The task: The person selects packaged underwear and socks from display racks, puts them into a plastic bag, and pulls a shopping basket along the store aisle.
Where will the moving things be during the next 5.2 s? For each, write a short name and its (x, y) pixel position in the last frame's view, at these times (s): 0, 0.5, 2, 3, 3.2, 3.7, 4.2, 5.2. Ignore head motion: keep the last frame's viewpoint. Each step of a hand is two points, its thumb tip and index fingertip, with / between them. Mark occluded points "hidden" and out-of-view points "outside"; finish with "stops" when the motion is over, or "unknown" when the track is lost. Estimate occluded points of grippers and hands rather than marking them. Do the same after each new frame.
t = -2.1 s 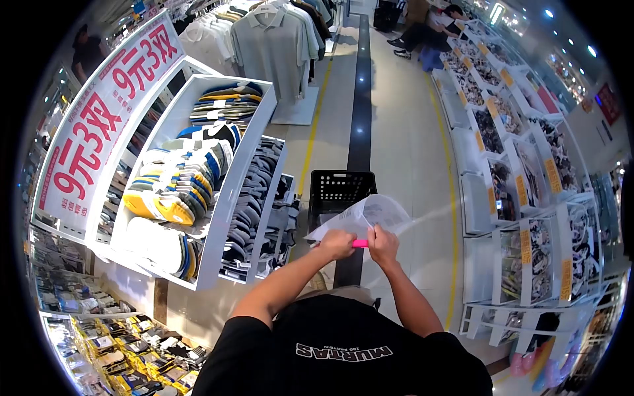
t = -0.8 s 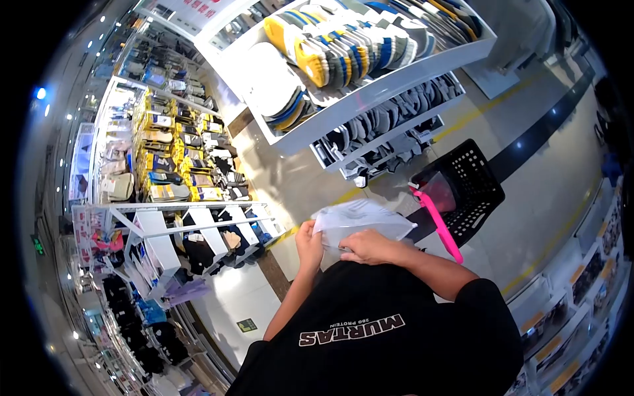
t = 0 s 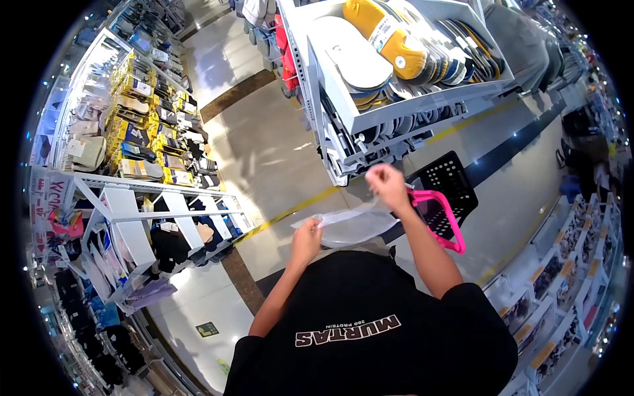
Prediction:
translucent plastic bag: (352, 226) (321, 234) (327, 191) (370, 197) (365, 201) (374, 204) (366, 213) (362, 214)
black and white sock pack: hidden (348, 132) (379, 186) (356, 204) (357, 206) (364, 209) (366, 212) (361, 211)
white sock pack with blue label: hidden hidden hidden hidden hidden hidden (401, 126) (415, 148)
left hand: (322, 228)/(318, 222) (308, 232)/(304, 220) (348, 194)/(344, 194) (350, 204)/(350, 199) (329, 200)/(331, 196) (354, 201)/(356, 208) (345, 204)/(349, 210) (339, 200)/(343, 206)
right hand: (368, 176)/(369, 174) (346, 132)/(364, 121) (404, 188)/(396, 170) (356, 190)/(355, 186) (360, 195)/(358, 190) (368, 205)/(372, 199) (388, 125)/(406, 112) (421, 154)/(423, 145)

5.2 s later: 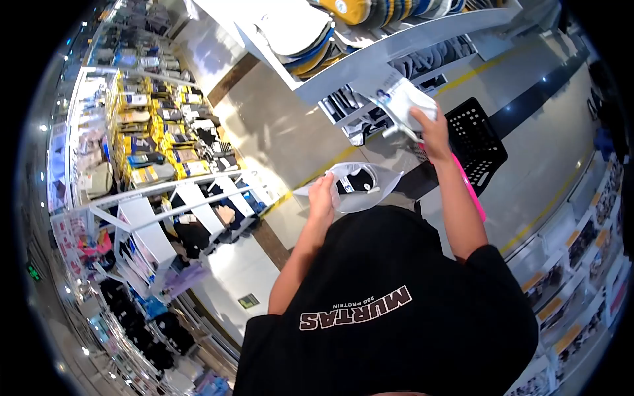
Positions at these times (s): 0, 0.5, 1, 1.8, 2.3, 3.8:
translucent plastic bag: (357, 185) (344, 176) (353, 178) (371, 183) (361, 186) (350, 177)
white sock pack with blue label: (406, 103) (377, 164) (355, 171) (367, 185) (357, 186) hidden
black sock pack with blue label: hidden hidden hidden (408, 70) (400, 67) (380, 169)
left hand: (329, 173)/(334, 179) (323, 161)/(330, 162) (334, 161)/(343, 157) (335, 175)/(345, 173) (328, 178)/(338, 176) (327, 166)/(335, 166)
right hand: (413, 109)/(416, 97) (407, 165)/(403, 149) (349, 170)/(354, 157) (394, 81)/(404, 77) (378, 74)/(399, 59) (416, 165)/(401, 150)

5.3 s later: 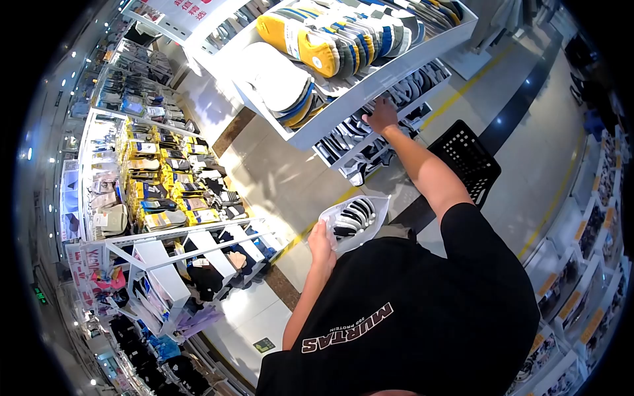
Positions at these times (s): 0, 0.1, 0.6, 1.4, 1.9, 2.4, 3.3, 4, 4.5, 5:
black shopping basket with pink handle: (465, 164) (465, 164) (465, 164) (465, 164) (465, 164) (465, 164) (465, 164) (465, 164) (484, 162) (472, 172)
translucent plastic bag: (355, 220) (353, 220) (345, 214) (338, 220) (353, 211) (355, 221) (479, 180) (473, 179) (459, 176) (478, 176)
black sock pack with blue label: (376, 104) (376, 104) (384, 168) (340, 220) (347, 220) (351, 227) (468, 186) hidden hidden hidden
left hand: (321, 220)/(329, 216) (321, 221)/(328, 217) (315, 214)/(326, 213) (326, 211)/(335, 211) (322, 206)/(330, 205) (332, 207)/(341, 208) (469, 133)/(485, 134) (457, 164)/(455, 164) (475, 199)/(461, 190) (446, 208)/(447, 201)
right hand: (364, 116)/(376, 98) (363, 111)/(375, 95) (414, 170)/(409, 154) (340, 235)/(338, 222) (367, 234)/(366, 212) (371, 225)/(377, 217) (487, 214)/(494, 210) (479, 195)/(480, 197) (458, 201)/(458, 200) (469, 189)/(465, 192)

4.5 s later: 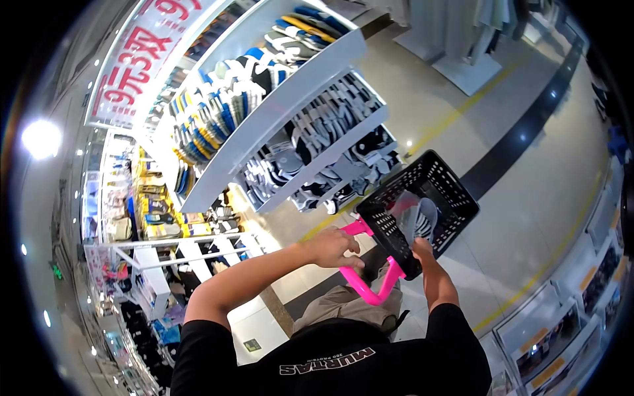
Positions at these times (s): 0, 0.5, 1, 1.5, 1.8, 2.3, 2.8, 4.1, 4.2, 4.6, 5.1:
black shopping basket with pink handle: (418, 213) (390, 231) (336, 271) (316, 315) (328, 331) (329, 346) (317, 341) (234, 292) (228, 288) (214, 268) (201, 233)
translucent plastic bag: (418, 218) (399, 232) (336, 283) (315, 321) (330, 337) (330, 352) (317, 350) (233, 304) (227, 298) (211, 274) (200, 233)
left hand: (359, 267)/(354, 252) (337, 267)/(340, 261) (329, 299)/(330, 295) (327, 358)/(325, 349) (341, 376)/(337, 369) (368, 383)/(362, 377) (359, 368)/(352, 365) (254, 310)/(253, 307) (247, 307)/(246, 303) (227, 287)/(226, 287) (209, 261)/(205, 264)
right hand: (413, 247)/(415, 244) (384, 247)/(383, 249) (339, 317)/(351, 317) (339, 360)/(350, 358) (355, 375)/(362, 368) (377, 378)/(378, 371) (361, 357)/(364, 354) (255, 302)/(253, 297) (248, 297)/(247, 292) (226, 277)/(228, 273) (209, 253)/(208, 252)

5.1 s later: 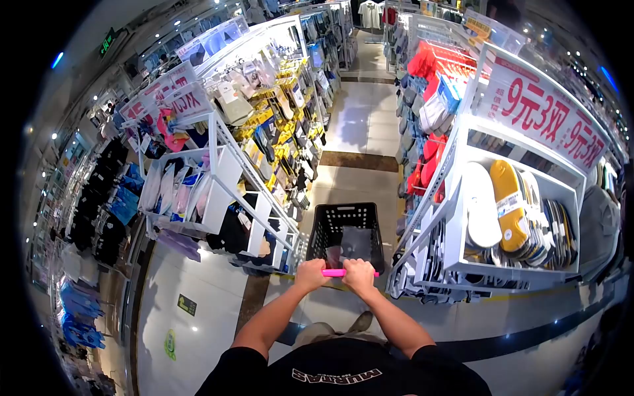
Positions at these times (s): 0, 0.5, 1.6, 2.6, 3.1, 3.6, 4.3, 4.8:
black shopping basket with pink handle: (346, 239) (340, 195) (330, 125) (345, 89) (341, 77) (348, 69) (361, 57) (360, 51)
translucent plastic bag: (356, 244) (346, 199) (334, 129) (349, 91) (343, 79) (351, 70) (364, 58) (362, 52)
left hand: (331, 274)/(322, 270) (333, 223)/(324, 220) (329, 144)/(323, 141) (335, 99)/(330, 99) (338, 85)/(333, 85) (343, 74)/(338, 75) (354, 62)/(350, 62) (357, 55)/(354, 55)
right hand: (346, 271)/(348, 269) (346, 221)/(348, 219) (340, 143)/(341, 142) (343, 101)/(345, 99) (344, 87)/(347, 86) (348, 77)/(350, 76) (359, 63)/(361, 62) (362, 57)/(364, 56)

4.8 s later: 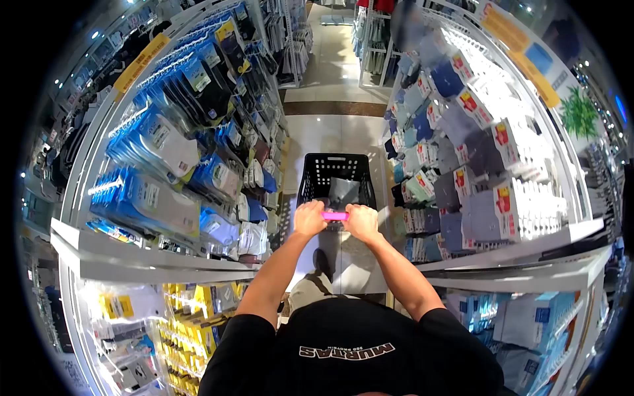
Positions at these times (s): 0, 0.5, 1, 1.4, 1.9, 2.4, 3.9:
black shopping basket with pink handle: (337, 186) (330, 136) (346, 98) (353, 79) (349, 59) (345, 49) (351, 38)
translucent plastic bag: (343, 192) (334, 141) (352, 104) (358, 82) (352, 63) (347, 52) (349, 39)
left hand: (331, 211)/(320, 212) (329, 158)/(321, 158) (334, 116)/(328, 115) (340, 91)/(335, 91) (344, 71)/(341, 69) (343, 58)/(342, 55) (357, 40)/(361, 39)
right hand: (344, 219)/(350, 215) (344, 162)/(347, 162) (347, 121)/(351, 119) (353, 95)/(356, 94) (356, 73)/(359, 72) (353, 61)/(357, 60) (376, 49)/(378, 48)

